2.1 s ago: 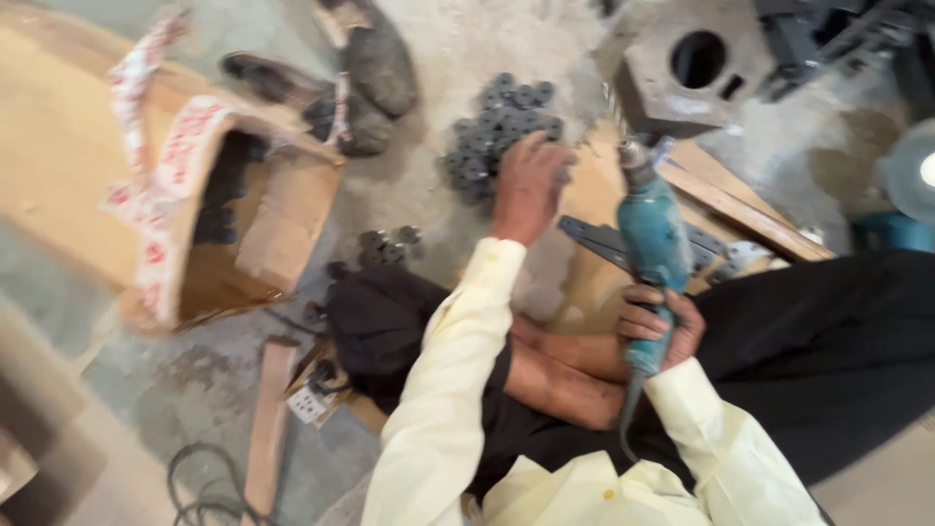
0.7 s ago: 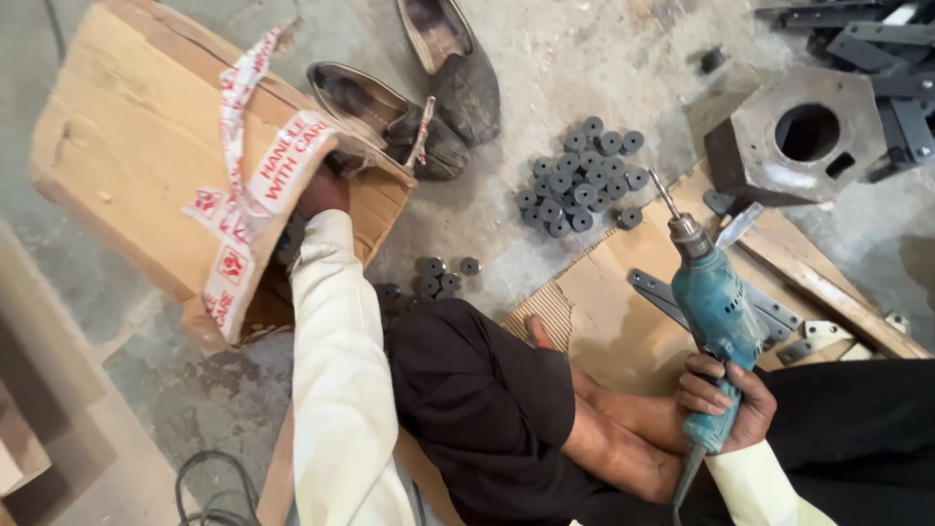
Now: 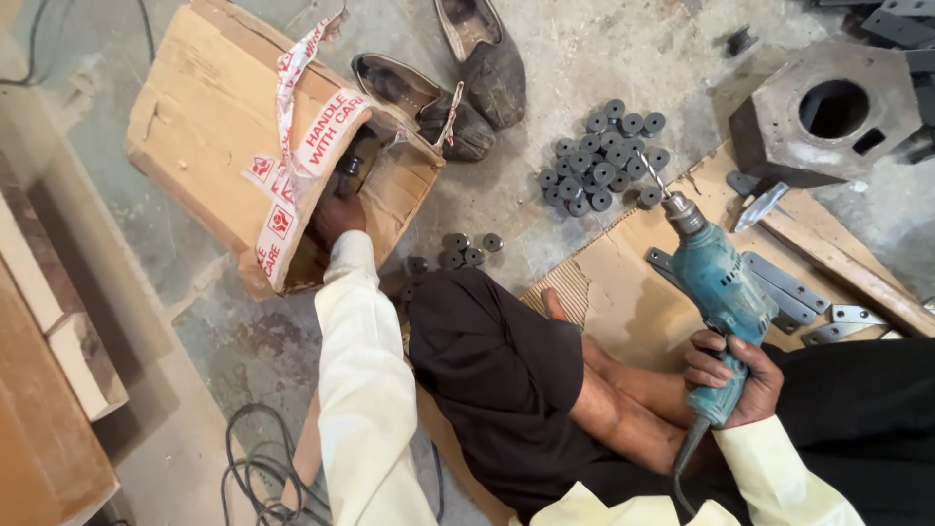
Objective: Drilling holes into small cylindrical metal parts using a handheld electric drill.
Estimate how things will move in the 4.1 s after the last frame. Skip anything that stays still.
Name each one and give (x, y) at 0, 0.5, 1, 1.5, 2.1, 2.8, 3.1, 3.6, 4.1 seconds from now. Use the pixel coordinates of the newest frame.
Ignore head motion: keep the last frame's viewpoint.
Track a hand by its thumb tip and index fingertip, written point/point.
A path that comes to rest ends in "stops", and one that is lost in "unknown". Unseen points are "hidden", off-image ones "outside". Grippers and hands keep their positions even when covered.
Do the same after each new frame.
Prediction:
small dark metal cylinder: hidden hidden (518, 182) (584, 181) (581, 179) (582, 183) (585, 184) (586, 182) (546, 134)
left hand: (341, 178)/(330, 176) (365, 162)/(330, 146) (504, 164)/(500, 150) (567, 131)/(561, 165) (588, 144)/(570, 148) (592, 147)/(572, 150) (595, 147)/(574, 150) (598, 148)/(575, 152) (560, 133)/(537, 118)
right hand: (743, 344)/(723, 340) (748, 340)/(726, 334) (736, 339)/(710, 327) (728, 337)/(699, 322) (730, 338)/(701, 322) (731, 339)/(700, 326) (732, 340)/(703, 328) (734, 340)/(703, 329) (747, 347)/(723, 344)

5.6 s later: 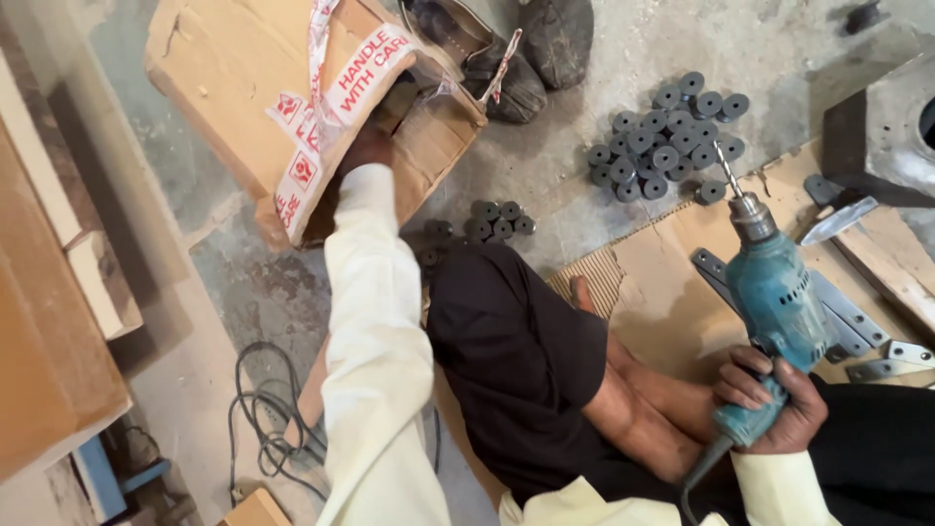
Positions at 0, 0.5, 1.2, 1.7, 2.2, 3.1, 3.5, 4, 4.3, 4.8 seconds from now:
teal electric drill: (776, 297) (761, 283) (759, 288) (753, 287) (751, 284) (748, 285) (749, 281) (756, 288) (753, 287) (746, 285)
small dark metal cylinder: hidden hidden (576, 143) (617, 153) (628, 159) (658, 187) (665, 184) (654, 180) stops
left hand: (376, 128)/(355, 107) (373, 118)/(346, 109) (578, 126)/(580, 96) (617, 103)/(613, 128) (647, 118)/(640, 123) (685, 148)/(682, 127) (697, 150)/(689, 116) (691, 139)/(684, 109) (683, 143)/(681, 110) (678, 148)/(663, 117)
right hand: (791, 368)/(770, 370) (779, 350)/(757, 346) (771, 358)/(748, 350) (763, 352)/(735, 330) (762, 350)/(735, 329) (758, 344)/(731, 326) (760, 346)/(730, 327) (766, 348)/(737, 327) (771, 349)/(738, 331) (762, 347)/(732, 328)

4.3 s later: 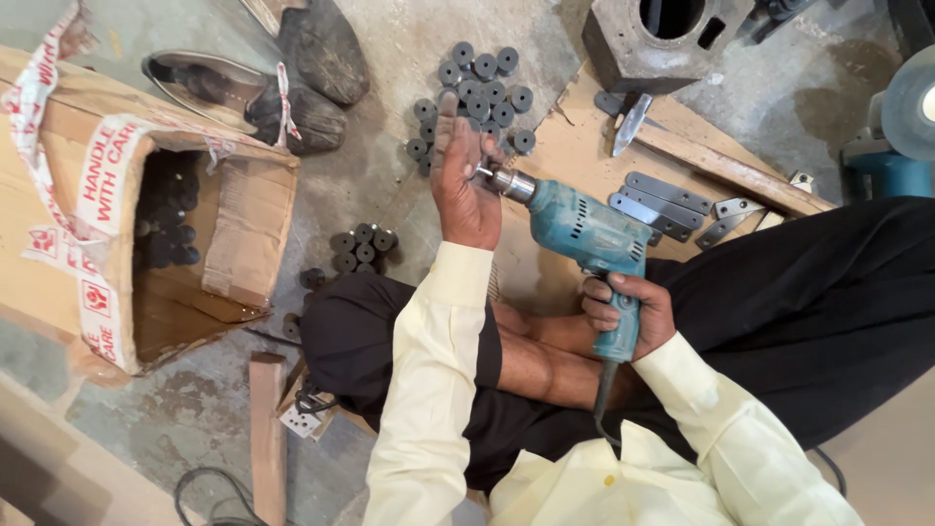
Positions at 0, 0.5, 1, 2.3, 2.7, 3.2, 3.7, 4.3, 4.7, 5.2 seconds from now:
teal electric drill: (584, 229) (579, 229) (573, 229) (615, 222) (615, 221) (615, 206) (590, 226) (579, 241) stops
small dark metal cylinder: (467, 165) (464, 170) (467, 170) hidden (493, 151) stops
small dark metal cylinder: hidden hidden hidden hidden hidden hidden (246, 251) (402, 161) (417, 166) (453, 175)
left hand: (461, 129)/(452, 98) (459, 136)/(440, 109) (469, 135)/(448, 103) (481, 183)/(492, 161) (268, 232)/(254, 235) (183, 152)/(154, 151) (225, 255)/(224, 229) (366, 128)/(379, 148) (399, 124)/(401, 132) (453, 144)/(441, 135)
right hand: (617, 277)/(590, 272) (610, 279)/(585, 271) (606, 279)/(583, 275) (643, 279)/(615, 271) (644, 287)/(609, 264) (643, 272)/(632, 274) (624, 283)/(603, 283) (603, 296)/(581, 283) (600, 290)/(580, 272) (601, 289)/(580, 275)

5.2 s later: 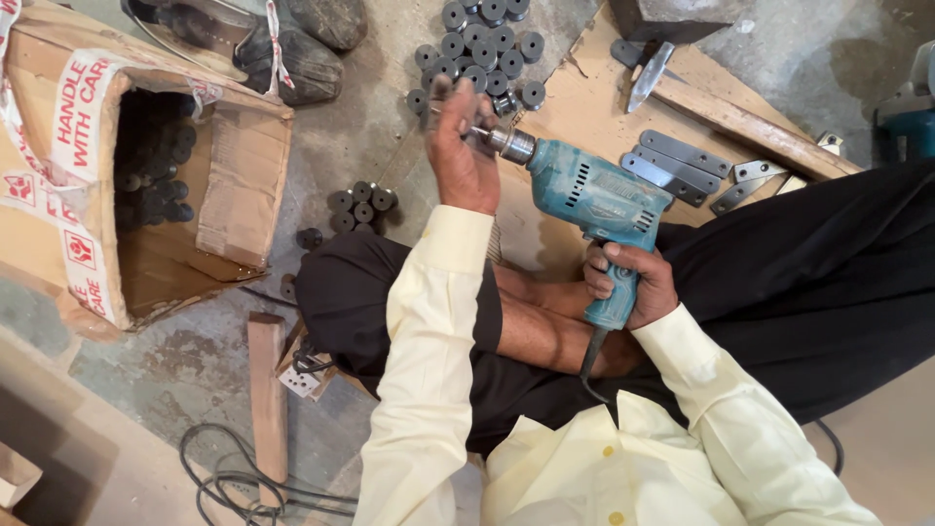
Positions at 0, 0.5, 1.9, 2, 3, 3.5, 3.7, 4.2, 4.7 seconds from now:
teal electric drill: (592, 194) (590, 193) (586, 190) (592, 191) (594, 190) (585, 195) (586, 195) (628, 176) (633, 178)
small dark metal cylinder: (462, 126) (475, 127) (474, 131) (450, 123) (467, 122) (476, 138) (461, 128) outside outside
left hand: (462, 90)/(449, 80) (480, 94)/(466, 81) (478, 96)/(462, 69) (456, 87)/(440, 58) (474, 86)/(455, 51) (466, 98)/(448, 67) (470, 91)/(454, 55) outside outside
right hand: (615, 249)/(593, 235) (615, 247)/(590, 235) (613, 245)/(588, 233) (618, 246)/(594, 234) (623, 246)/(596, 237) (614, 248)/(591, 240) (617, 248)/(591, 239) (653, 241)/(634, 240) (660, 244)/(635, 236)

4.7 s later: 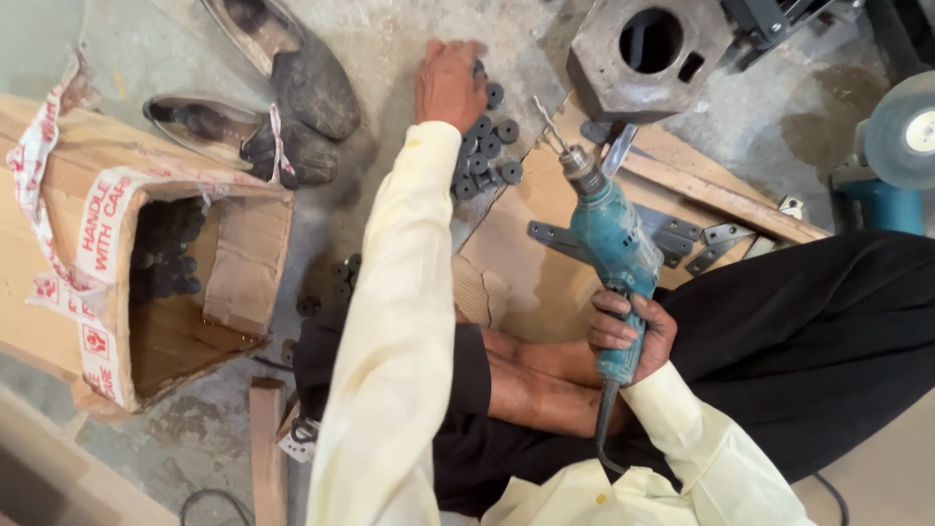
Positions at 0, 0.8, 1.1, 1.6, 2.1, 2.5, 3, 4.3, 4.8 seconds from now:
teal electric drill: (614, 238) (592, 248) (591, 241) (580, 245) (580, 255) (576, 259) (575, 254) stops
small dark metal cylinder: hidden hidden hidden (163, 285) (404, 185) (412, 197) (463, 201) stops
left hand: (478, 69)/(480, 45) (191, 240)/(178, 251) (206, 205)/(178, 211) (156, 295)/(142, 275) (371, 160)/(383, 161) (387, 156)/(395, 181) (462, 173)/(452, 165) (457, 176)/(446, 156) (449, 169)/(439, 139)
right hand: (644, 300)/(620, 292) (627, 305)/(612, 311) (624, 300)/(605, 299) (612, 303)/(592, 299) (609, 309)/(587, 302) (603, 313)/(578, 299) (604, 305)/(582, 296) stops

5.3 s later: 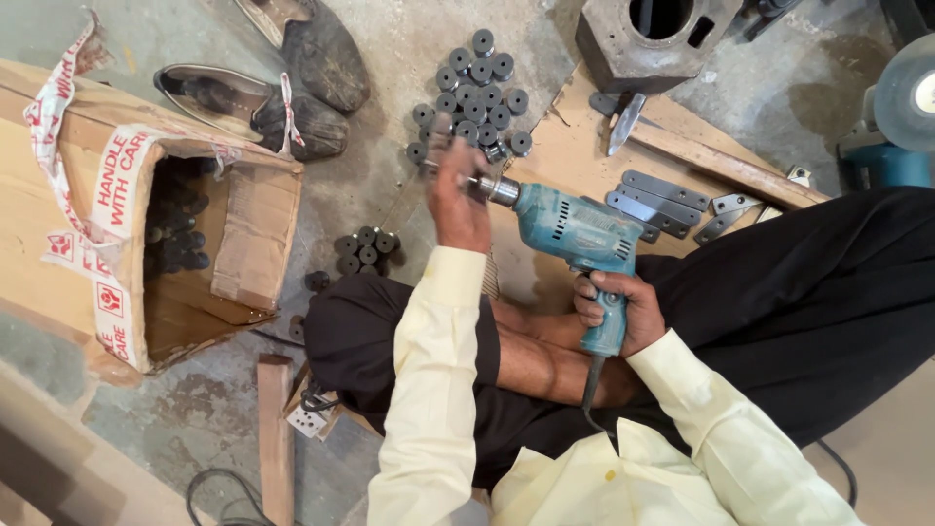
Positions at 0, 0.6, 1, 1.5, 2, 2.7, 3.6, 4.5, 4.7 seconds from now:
teal electric drill: (573, 229) (575, 229) (573, 231) (625, 213) (626, 216) (597, 226) (582, 231) (572, 241) (569, 244)
small dark metal cylinder: (459, 178) (454, 173) (416, 159) (514, 128) hidden hidden hidden hidden hidden
small dark metal cylinder: hidden hidden hidden hidden hidden hidden (317, 240) (416, 175) (413, 180)
left hand: (459, 147)/(446, 118) (459, 140)/(443, 108) (387, 137)/(396, 140) (528, 132)/(525, 105) (460, 201)/(443, 154) (199, 220)/(174, 229) (302, 227)/(282, 205) (403, 138)/(394, 143) (404, 141)/(394, 141)
right hand: (602, 277)/(579, 270) (605, 277)/(581, 271) (606, 280)/(582, 271) (651, 275)/(629, 270) (655, 278)/(633, 273) (629, 289)/(616, 291) (615, 287)/(594, 285) (597, 292)/(578, 278) (598, 295)/(576, 282)

